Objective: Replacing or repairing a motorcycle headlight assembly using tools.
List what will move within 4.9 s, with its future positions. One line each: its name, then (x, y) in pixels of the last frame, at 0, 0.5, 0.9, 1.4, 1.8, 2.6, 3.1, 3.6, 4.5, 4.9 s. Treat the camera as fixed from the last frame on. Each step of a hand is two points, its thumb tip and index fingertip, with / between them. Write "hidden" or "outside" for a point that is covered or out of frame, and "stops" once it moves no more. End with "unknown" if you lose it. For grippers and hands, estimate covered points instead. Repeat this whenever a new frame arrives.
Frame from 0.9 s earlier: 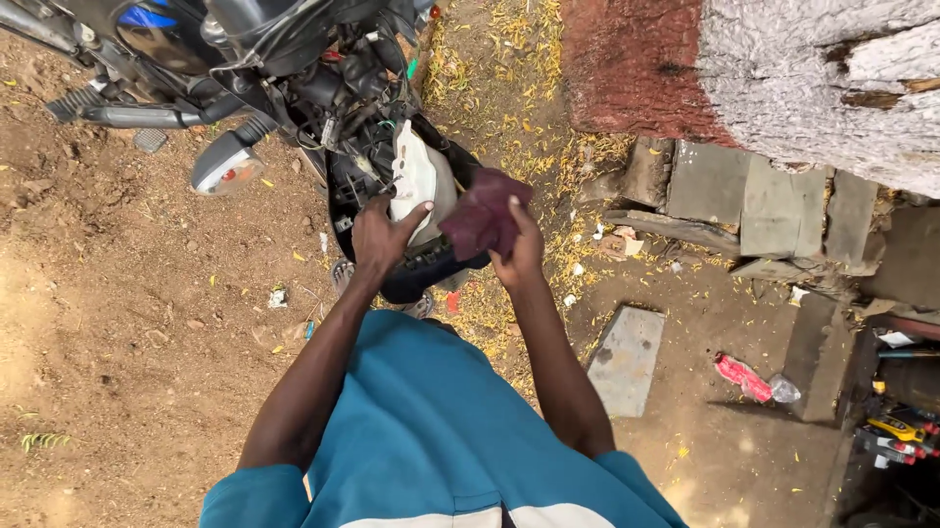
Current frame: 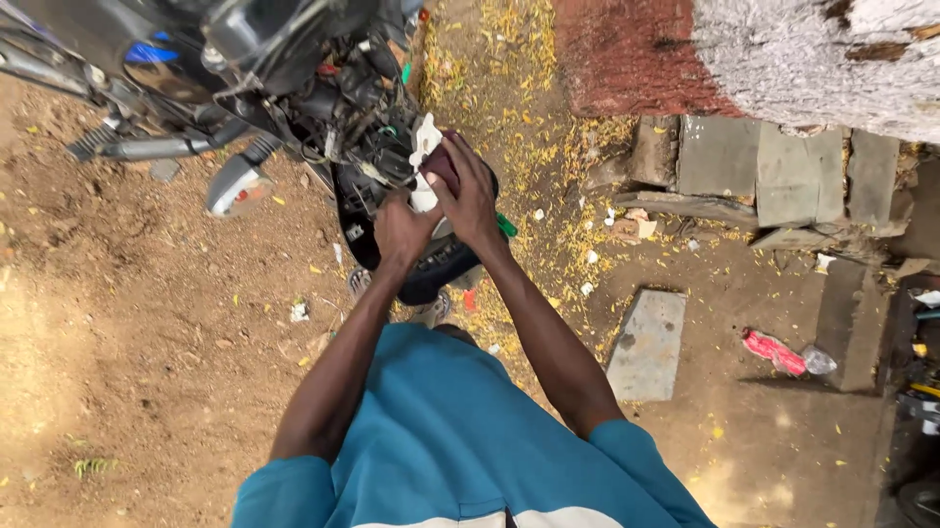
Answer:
white plastic headlight unit: (426, 173) (421, 203) (411, 191) (416, 192) (407, 186) (406, 184) (417, 182) (415, 185) (422, 230) (402, 217)
maroon cloth rag: (439, 166) (438, 180) (436, 196) (487, 199) (426, 224) (440, 255) (396, 256) (350, 261) (457, 206) (451, 252)
left hand: (447, 199)/(414, 200) (417, 202)/(433, 203) (412, 189)/(429, 188) (407, 198)/(425, 191) (397, 192)/(418, 192) (401, 191)/(415, 194) (410, 192)/(417, 201) (425, 203)/(419, 194) (410, 215)/(419, 230) (356, 238)/(354, 243)
right hand: (435, 173)/(445, 137) (429, 181)/(428, 160) (434, 213)/(432, 191) (506, 179)/(499, 170) (427, 249)/(420, 221) (425, 269)/(416, 252) (400, 269)/(396, 262) (370, 292)/(356, 275) (436, 175)/(427, 186) (451, 187)/(446, 193)

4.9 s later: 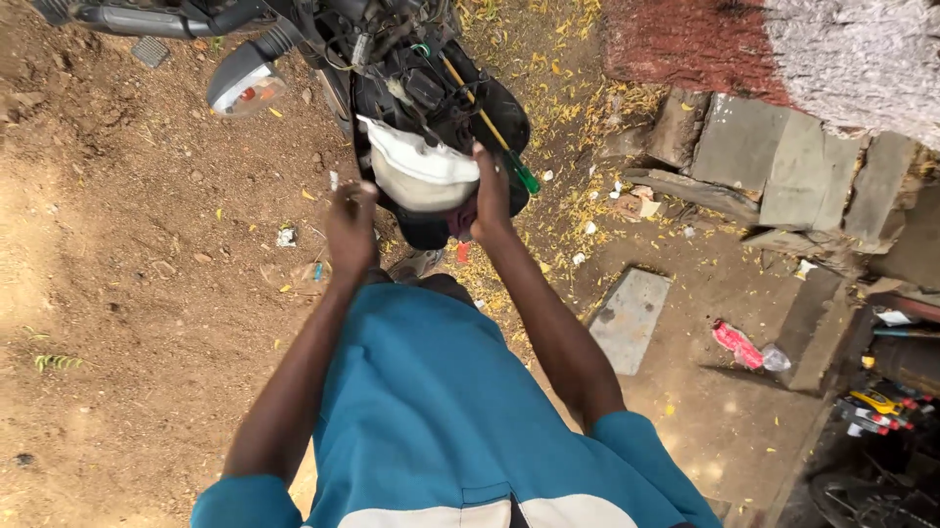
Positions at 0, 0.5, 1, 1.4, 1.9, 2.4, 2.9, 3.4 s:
white plastic headlight unit: (420, 170) (423, 178) (416, 192) (422, 189) (421, 183) (422, 191) (429, 185) (436, 176)
maroon cloth rag: (466, 216) (474, 195) (484, 185) (440, 151) (450, 145) (443, 177) (463, 168) (447, 195)
left hand: (369, 186)/(364, 188) (423, 224)/(400, 165) (408, 238)/(393, 167) (417, 230)/(399, 157) (414, 230)/(393, 150) (414, 233)/(401, 160) (324, 179)/(347, 196) (322, 202)/(342, 222)
right hand: (477, 148)/(469, 152) (450, 185)/(471, 177) (507, 164)/(503, 153) (439, 161)/(428, 146) (451, 137)/(443, 142) (441, 189)/(428, 168) (452, 195)/(456, 161) (446, 237)/(445, 214)

